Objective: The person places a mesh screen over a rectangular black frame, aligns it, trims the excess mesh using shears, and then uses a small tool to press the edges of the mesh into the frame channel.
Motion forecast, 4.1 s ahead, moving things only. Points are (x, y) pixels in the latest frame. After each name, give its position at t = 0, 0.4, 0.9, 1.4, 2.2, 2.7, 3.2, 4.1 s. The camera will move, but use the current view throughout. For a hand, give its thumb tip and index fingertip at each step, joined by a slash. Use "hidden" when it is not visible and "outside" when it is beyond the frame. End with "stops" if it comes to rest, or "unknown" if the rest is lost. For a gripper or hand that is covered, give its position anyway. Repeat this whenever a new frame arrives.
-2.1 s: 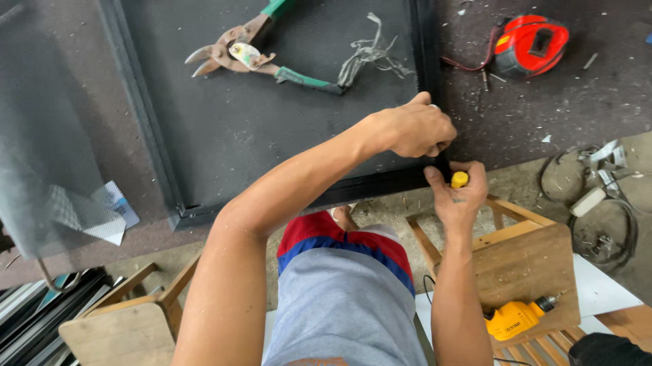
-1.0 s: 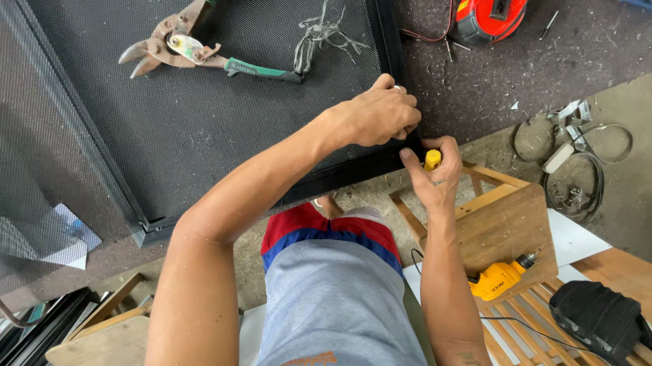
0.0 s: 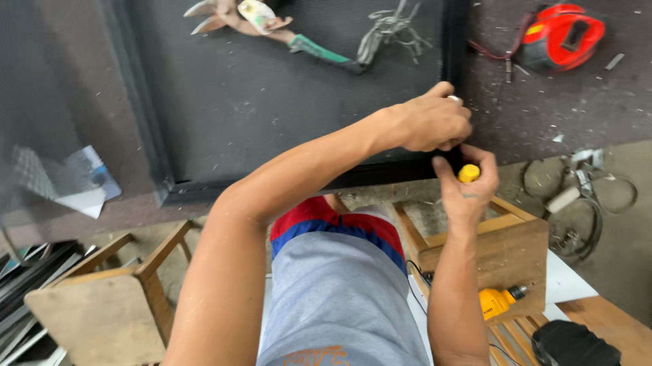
yellow and gray screwdriver: (469, 175) (468, 168) (472, 162) (512, 186) (465, 139) (450, 125) (452, 127) (447, 126)
left hand: (448, 149)/(446, 146) (442, 143)/(441, 141) (433, 132)/(468, 86) (438, 132)/(474, 84) (442, 132)/(479, 81) (437, 132)/(480, 75) (435, 125)/(483, 75) (433, 120)/(478, 70)
right hand: (439, 159)/(462, 150) (436, 152)/(460, 149) (440, 150)/(466, 144) (523, 153)/(519, 156) (478, 126)/(467, 134) (448, 111)/(448, 122) (464, 111)/(457, 121) (462, 105)/(459, 119)

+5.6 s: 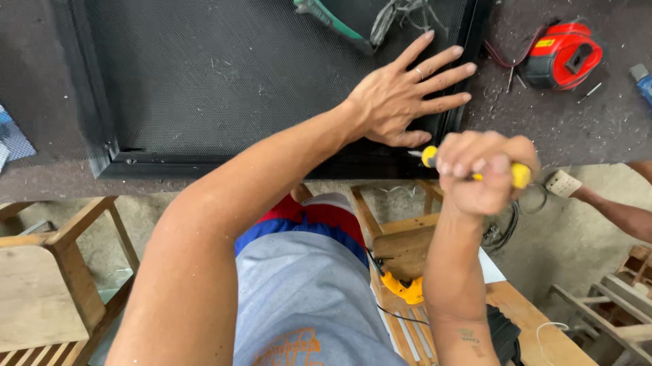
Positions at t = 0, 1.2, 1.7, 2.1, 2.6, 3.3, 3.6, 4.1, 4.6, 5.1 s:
yellow and gray screwdriver: (472, 168) (427, 174) (426, 172) (413, 173) (422, 172) (414, 181) (457, 181) (422, 179) (438, 175) (483, 191)
left hand: (425, 145)/(468, 99) (349, 199)/(360, 141) (346, 193)/(356, 156) (344, 186)/(355, 157) (342, 190)/(354, 159) (347, 189)/(356, 159) (347, 183)/(358, 158) stops
right hand: (495, 159)/(481, 164) (451, 160)/(443, 171) (456, 157)/(437, 163) (421, 160)/(419, 165) (446, 165)/(434, 170) (434, 172)/(423, 180) (508, 182)/(483, 184) (430, 170)/(427, 177) (468, 174)/(457, 180) (551, 169)/(516, 190)

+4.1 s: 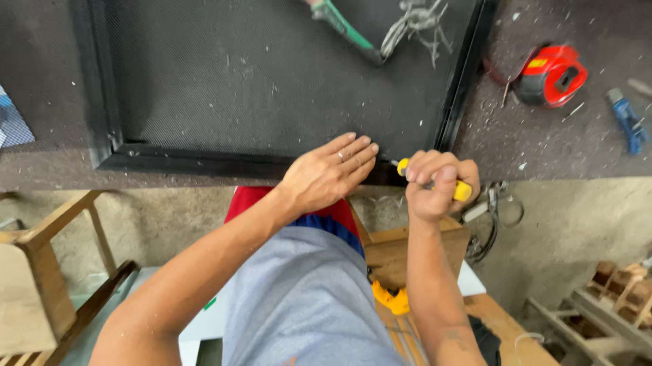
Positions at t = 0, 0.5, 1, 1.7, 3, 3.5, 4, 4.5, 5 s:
yellow and gray screwdriver: (433, 179) (449, 176) (493, 193) (476, 94) (503, 138) stops
green-handled tin snips: (322, 6) (322, 6) (322, 6) (322, 6) (512, 230) (472, 246) (478, 236) (466, 236) (469, 232)
left hand: (357, 182)/(370, 155) (357, 174)/(369, 153) (357, 178)/(373, 156) (348, 186)/(360, 151) (356, 214)/(385, 177) (402, 181)/(441, 165) (401, 178)/(443, 172) stops
right hand: (446, 169)/(441, 176) (483, 174)/(471, 180) (563, 172)/(527, 192) (463, 95)/(491, 71) (373, 306)/(438, 262) (364, 284)/(402, 277) (366, 283)/(408, 273) (361, 285)/(398, 268) (368, 280)/(395, 262)

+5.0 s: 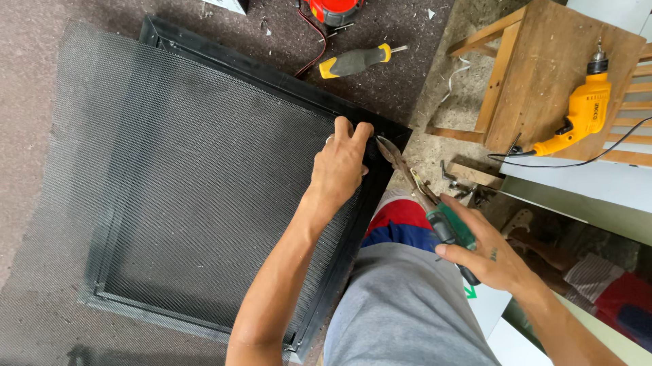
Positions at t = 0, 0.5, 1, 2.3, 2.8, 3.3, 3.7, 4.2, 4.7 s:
green-handled tin snips: (421, 188) (406, 192) (402, 193) (402, 195) (408, 193) (399, 198) (454, 194) (478, 84) outside
left hand: (361, 170)/(368, 130) (365, 173)/(369, 131) (364, 171)/(368, 131) (363, 172)/(367, 130) (364, 170)/(368, 129) (364, 169)/(364, 128) (365, 165)/(364, 123) (397, 159)/(382, 125) (412, 171)/(389, 157)
right hand: (440, 252)/(445, 198) (406, 265)/(428, 211) (403, 264)/(413, 218) (402, 260)/(421, 216) (400, 256)/(431, 207) (411, 252)/(409, 219) (504, 233)/(445, 208) (483, 153)/(507, 86) outside

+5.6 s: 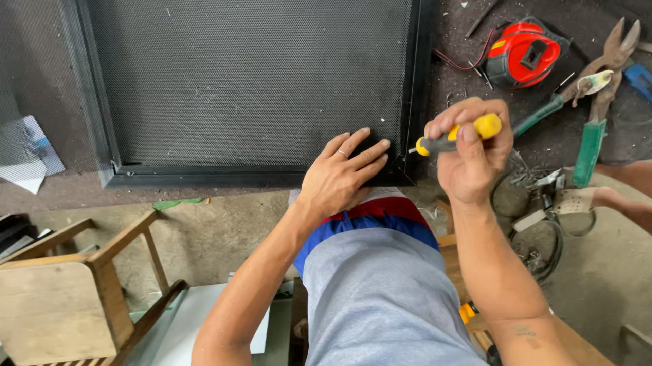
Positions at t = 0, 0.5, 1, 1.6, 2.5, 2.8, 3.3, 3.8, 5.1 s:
yellow and gray screwdriver: (457, 136) (416, 129) (404, 109) (393, 127) (435, 126) (421, 128) (406, 129) (425, 119) (410, 116)
left hand: (370, 189)/(384, 157) (372, 177)/(386, 152) (371, 177)/(384, 155) (370, 169)/(383, 150) (364, 175)/(378, 153) (370, 172)/(386, 152) (372, 172)/(388, 152) (373, 167)/(387, 148) (372, 166)/(386, 146)
right hand: (469, 129)/(466, 124) (405, 108)/(416, 115) (388, 95)/(402, 96) (374, 111)/(390, 109) (420, 105)/(441, 110) (408, 96)/(429, 103) (394, 100)/(413, 107) (417, 96)/(437, 101) (396, 91)/(415, 99)

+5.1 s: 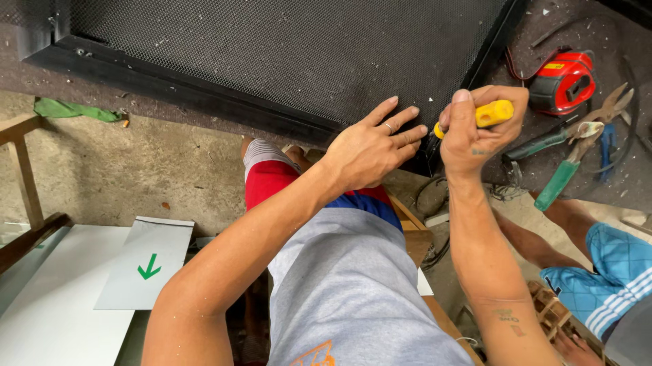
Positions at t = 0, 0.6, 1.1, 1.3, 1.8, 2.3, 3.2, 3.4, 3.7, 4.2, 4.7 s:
yellow and gray screwdriver: (472, 120) (472, 126) (482, 137) (494, 146) (483, 155) (490, 158) (536, 204) (506, 202) (496, 205) (531, 214) (501, 204)
left hand: (398, 160)/(414, 143) (395, 162)/(414, 146) (395, 168)/(419, 149) (402, 184)/(428, 154) (407, 184)/(429, 156) (402, 188)/(423, 159) (395, 195)/(434, 160) (400, 200)/(435, 165) (397, 200)/(435, 168) (397, 201)/(434, 171) (405, 200)/(433, 169)
right hand: (464, 91)/(479, 105) (462, 99)/(477, 114) (476, 108)/(488, 122) (486, 123)/(502, 132) (478, 130)/(485, 140) (485, 136)/(495, 146) (564, 203)/(552, 197) (526, 205)/(518, 202) (510, 194)/(511, 200) (567, 222)/(535, 214) (521, 208)/(501, 201)

